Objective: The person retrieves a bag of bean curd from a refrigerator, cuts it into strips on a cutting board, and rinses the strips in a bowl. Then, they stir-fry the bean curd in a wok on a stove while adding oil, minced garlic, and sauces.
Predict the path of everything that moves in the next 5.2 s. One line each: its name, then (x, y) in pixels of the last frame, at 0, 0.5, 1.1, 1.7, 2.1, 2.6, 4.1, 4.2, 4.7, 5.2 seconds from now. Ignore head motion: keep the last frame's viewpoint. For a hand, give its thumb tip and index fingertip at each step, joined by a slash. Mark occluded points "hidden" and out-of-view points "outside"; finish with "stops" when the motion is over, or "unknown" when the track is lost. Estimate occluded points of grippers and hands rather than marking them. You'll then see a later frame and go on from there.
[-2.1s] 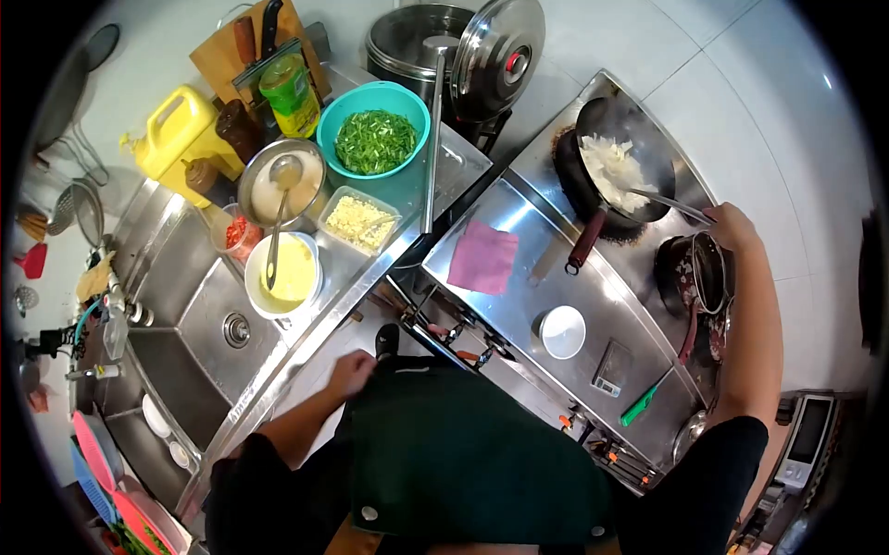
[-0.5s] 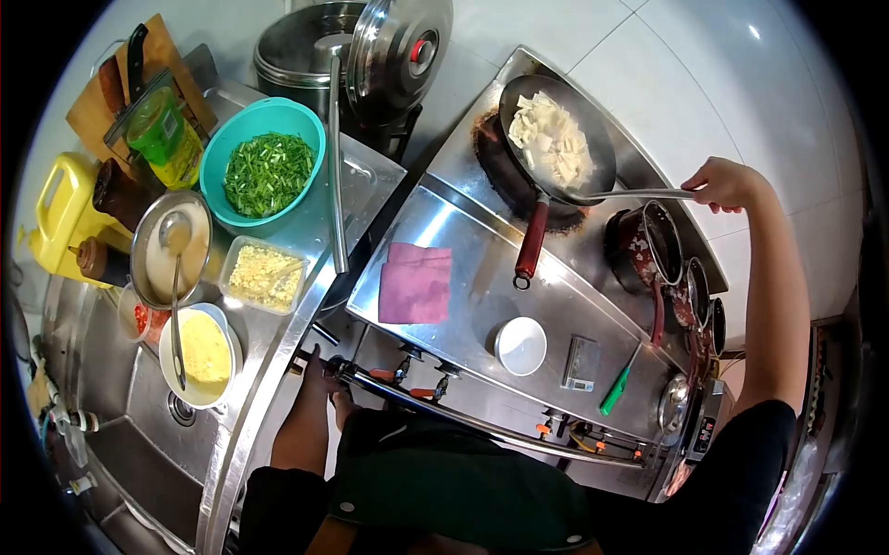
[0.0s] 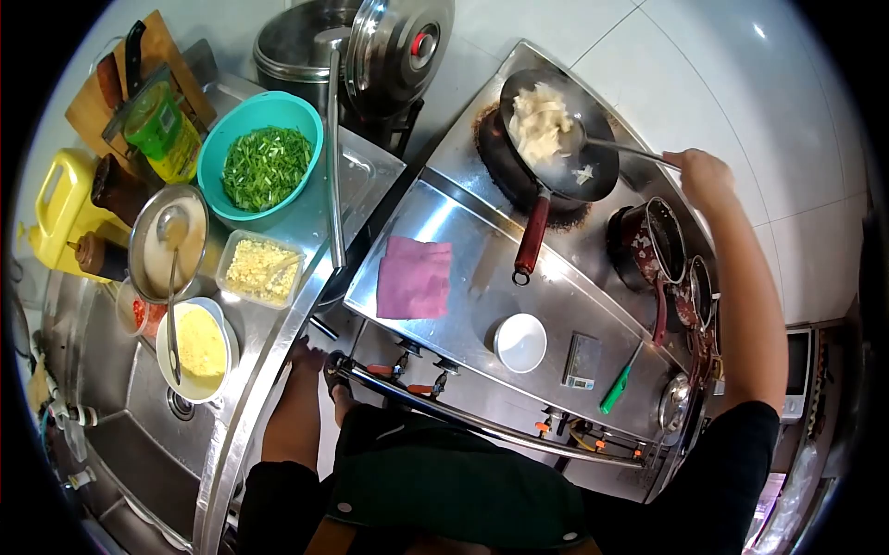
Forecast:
long metal spatula: (621, 148) (579, 170) (649, 181) (659, 175) (631, 165) (657, 140) (617, 169) (624, 170) (623, 182) (647, 199)
left hand: (301, 334)/(309, 344) (294, 327)/(298, 321) (318, 392)/(320, 392) (319, 399)/(317, 383) (316, 382)/(315, 362) (304, 368)/(303, 352) (323, 366)/(324, 349) (346, 355)/(346, 339) (522, 261)/(530, 274) (509, 279)/(508, 272)
right hand: (686, 172)/(670, 160) (615, 221)/(613, 199) (707, 188)/(694, 184) (702, 206)/(685, 193) (671, 194)/(665, 191) (694, 168)/(691, 164) (657, 213)/(645, 200) (665, 216)/(651, 201) (645, 227)/(636, 222) (688, 234)/(678, 212)

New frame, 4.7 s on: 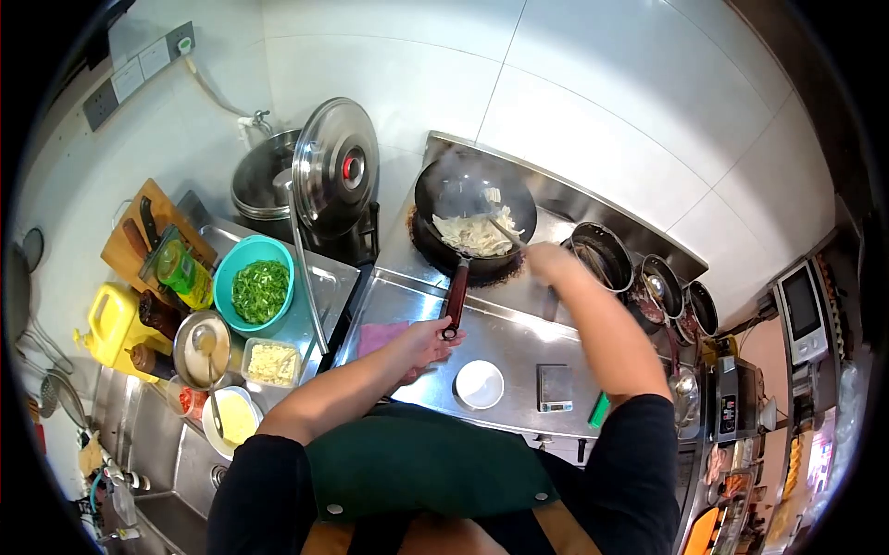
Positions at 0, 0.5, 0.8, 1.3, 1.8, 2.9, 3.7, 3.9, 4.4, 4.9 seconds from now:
long metal spatula: (507, 233) (534, 237) (548, 211) (508, 197) (492, 203) (524, 198) (539, 232) (530, 232) (494, 257) (502, 268)
clear plastic tub of minced garlic: (271, 362) (271, 362) (271, 362) (271, 362) (271, 362) (271, 362) (271, 362) (271, 362) (271, 362) (311, 364)
small metal spoon: hidden hidden hidden hidden hidden hidden hidden hidden (285, 364) (322, 377)
left hand: (446, 321)/(458, 328) (433, 336)/(436, 332) (362, 363)/(364, 353) (311, 387)/(312, 373) (313, 389)/(313, 375) (321, 405)/(321, 393) (319, 417)/(316, 407) (309, 414)/(310, 409) (276, 380)/(288, 384) (307, 388)/(307, 388)
right hand: (535, 261)/(531, 260) (579, 250)/(567, 236) (601, 190)/(599, 189) (554, 193)/(547, 190) (543, 203)/(532, 203) (570, 200)/(571, 199) (612, 225)/(591, 219) (592, 251)/(578, 240) (523, 323)/(519, 296) (375, 369)/(368, 350)

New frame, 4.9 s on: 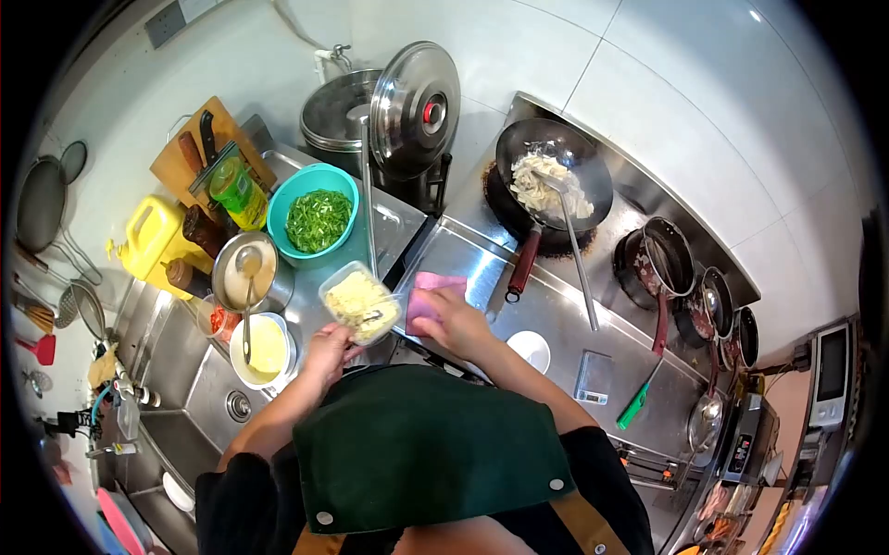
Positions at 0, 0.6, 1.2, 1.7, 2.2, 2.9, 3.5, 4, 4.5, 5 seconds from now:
long metal spatula: (574, 247) (574, 247) (574, 247) (574, 247) (574, 247) (576, 226) (582, 222) (597, 232) (602, 221) (589, 242)
clear plastic tub of minced garlic: (360, 302) (432, 282) (485, 283) (496, 246) (465, 249) (343, 310) (329, 302) stops
small metal spoon: (369, 318) (438, 301) (487, 299) (516, 261) (504, 235) (349, 316) (339, 306) (337, 302) hidden hidden
long steel ladle: (367, 197) (367, 197) (367, 197) (367, 197) (367, 197) (367, 197) (367, 197) (367, 197) (367, 195) (365, 178)
left hand: (351, 327)/(351, 327) (418, 310)/(408, 318) (462, 314)/(450, 321) (479, 271)/(476, 275) (451, 272)/(453, 273) (329, 333)/(330, 333) (320, 327)/(322, 328) (327, 360)/(331, 360) (383, 284)/(368, 256) (381, 242)/(367, 220)
right hand: (431, 319)/(427, 297) (477, 311)/(484, 308) (508, 295)/(509, 297) (545, 264)/(546, 266) (537, 229)/(538, 232) (595, 299)/(596, 275) (598, 282)/(600, 261) (605, 302)/(609, 276) (589, 306)/(604, 281) (589, 319)/(601, 292)

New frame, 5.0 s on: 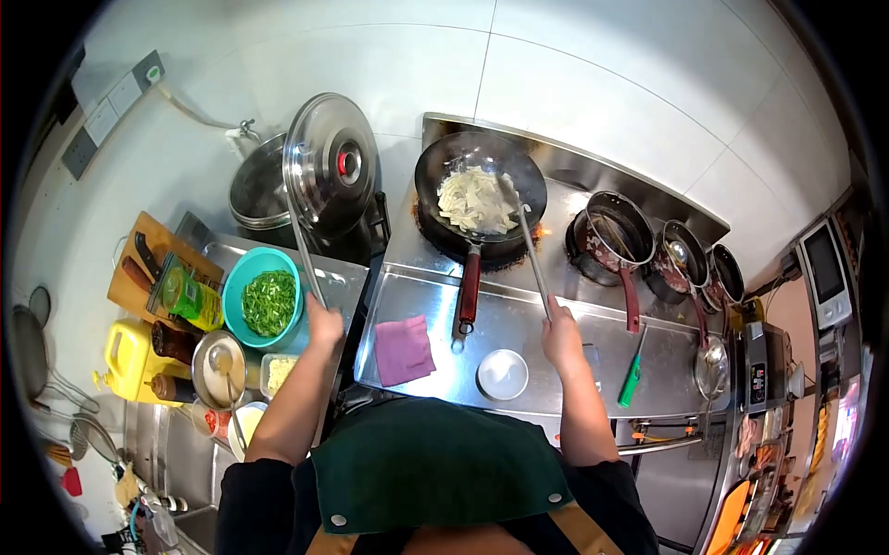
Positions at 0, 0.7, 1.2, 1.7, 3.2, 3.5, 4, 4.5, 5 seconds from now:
long metal spatula: (529, 247) (571, 241) (560, 246) (532, 269) (518, 161) (536, 189) (545, 183) (553, 181) (545, 179)
long steel ladle: (300, 250) (249, 195) (302, 156) (422, 236) (278, 233) (293, 246) (299, 258) (300, 267) (300, 267)
left hand: (331, 309)/(312, 290) (252, 229)/(251, 235) (249, 255)/(277, 225) (376, 335)/(383, 300) (306, 298)/(299, 280) (322, 303)/(310, 285) (337, 330)/(326, 304) (334, 344)/(321, 314) (333, 381)/(329, 360)
right hand: (549, 324)/(554, 294) (562, 327)/(575, 304) (556, 323)/(568, 300) (541, 339)/(546, 312) (541, 161)/(542, 157) (565, 165)/(567, 165) (573, 144)/(574, 144) (566, 145)/(565, 141) (560, 144)/(562, 141)

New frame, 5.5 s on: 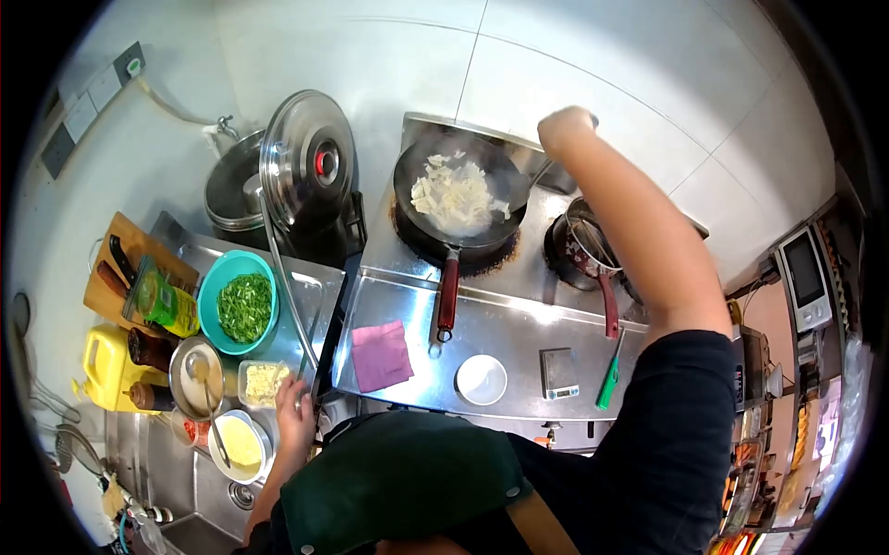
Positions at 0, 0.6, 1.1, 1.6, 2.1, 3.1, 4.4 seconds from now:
long metal spatula: (538, 175) (507, 142) (506, 141) (524, 202) (528, 221) (389, 315) (389, 315)
green squeeze bottle: (168, 305) (168, 305) (168, 305) (168, 305) (168, 305) (164, 302) (513, 343)
left hand: (305, 398)/(303, 383) (304, 416)/(302, 400) (312, 411)/(313, 398) (318, 412)/(319, 402) (427, 348)/(432, 348) (176, 301)/(152, 304) (424, 376)/(436, 350)
right hand: (558, 153)/(556, 149) (554, 142)/(554, 144) (557, 148)/(549, 145) (599, 193)/(574, 190) (589, 220)/(582, 216) (503, 357)/(498, 346) (528, 371)/(540, 334)

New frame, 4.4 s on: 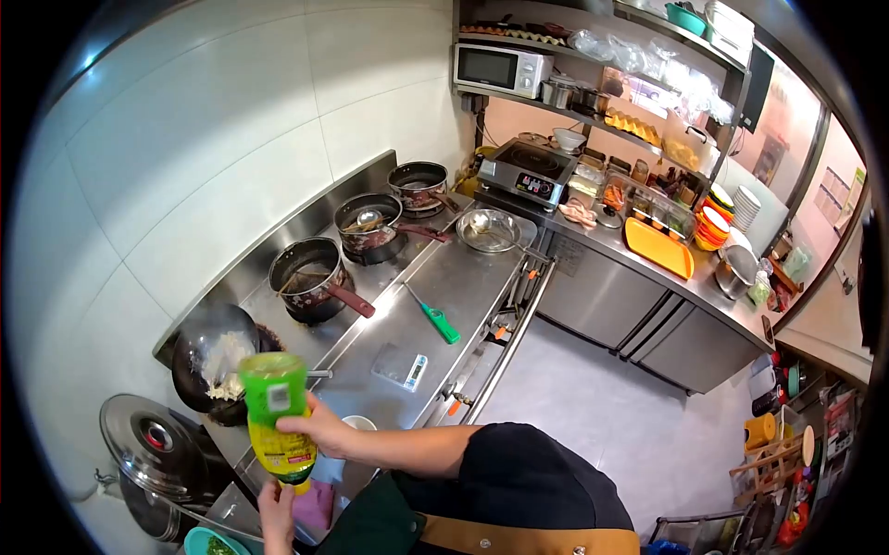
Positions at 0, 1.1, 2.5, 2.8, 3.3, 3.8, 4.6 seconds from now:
green squeeze bottle: (279, 419) (189, 287) (143, 530) hidden outside stops
dark sauce bottle with yellow cap: outside outside outside outside hidden hidden (284, 388)
left hand: (288, 488)/(276, 467) (194, 311)/(171, 296) unknown
right hand: (279, 430)/(272, 400) (191, 318)/(183, 298) (200, 523)/(153, 505) (280, 507)/(246, 499) (298, 492)/(277, 483) (276, 504)/(261, 501) (274, 383)/(273, 382)

